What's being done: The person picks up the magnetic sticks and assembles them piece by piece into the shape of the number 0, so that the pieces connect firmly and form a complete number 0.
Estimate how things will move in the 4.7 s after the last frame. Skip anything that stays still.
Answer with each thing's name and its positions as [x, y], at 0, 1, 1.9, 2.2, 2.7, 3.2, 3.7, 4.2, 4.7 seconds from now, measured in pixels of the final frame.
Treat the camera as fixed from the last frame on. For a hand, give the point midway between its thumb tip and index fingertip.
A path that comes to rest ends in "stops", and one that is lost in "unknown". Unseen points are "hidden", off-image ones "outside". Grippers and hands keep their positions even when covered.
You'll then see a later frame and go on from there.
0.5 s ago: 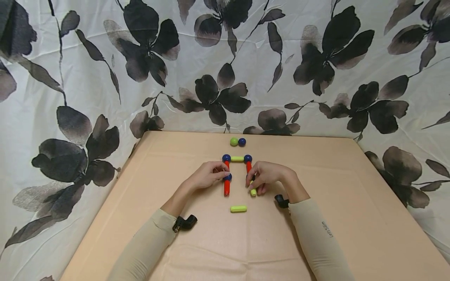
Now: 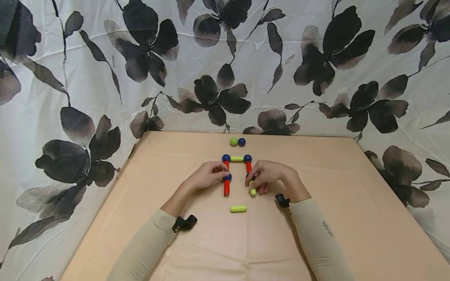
blue magnetic ball: [242, 142] [241, 142] [247, 136] [246, 136] [255, 158] [255, 182] [252, 198] [252, 199] [252, 202]
right hand: [247, 187] [239, 140] [243, 135] [243, 137] [251, 159] [252, 185] [249, 201] stops

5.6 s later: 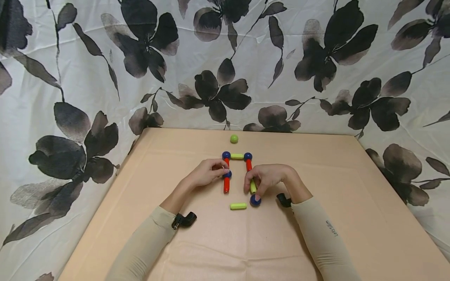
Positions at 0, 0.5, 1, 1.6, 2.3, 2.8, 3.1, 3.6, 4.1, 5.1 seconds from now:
lime green magnetic ball: [234, 139] [234, 139] [234, 139] [234, 139] [234, 139] [234, 139] [234, 139] [235, 142] [230, 136] [226, 191]
left hand: [227, 172] [227, 172] [227, 172] [227, 171] [224, 154] [233, 134] [235, 136] [236, 144] [232, 137] [228, 195]
right hand: [249, 196] [250, 195] [249, 194] [246, 171] [246, 174] stops

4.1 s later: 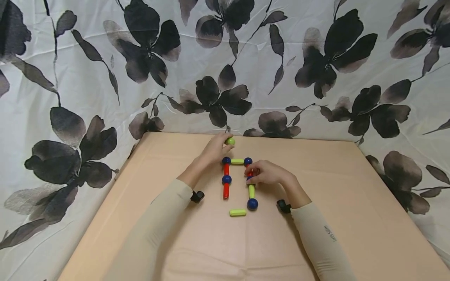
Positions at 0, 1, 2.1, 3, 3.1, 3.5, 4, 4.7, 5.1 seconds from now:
lime green magnetic ball: [231, 141] [226, 197] [227, 205] stops
left hand: [232, 142] [228, 201] [229, 210] [225, 202] stops
right hand: [245, 181] [245, 180] [245, 182] [244, 178] [243, 183] [240, 208] [239, 217] [241, 210] [240, 208]

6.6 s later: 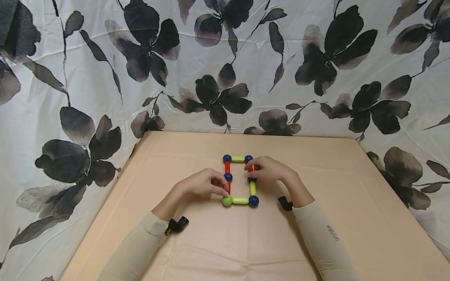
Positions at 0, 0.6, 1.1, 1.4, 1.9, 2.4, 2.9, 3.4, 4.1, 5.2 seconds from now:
left hand: [225, 193] [228, 175] [230, 177] [230, 176] [229, 174] [228, 175] [228, 175] [228, 175] [223, 169] [230, 176]

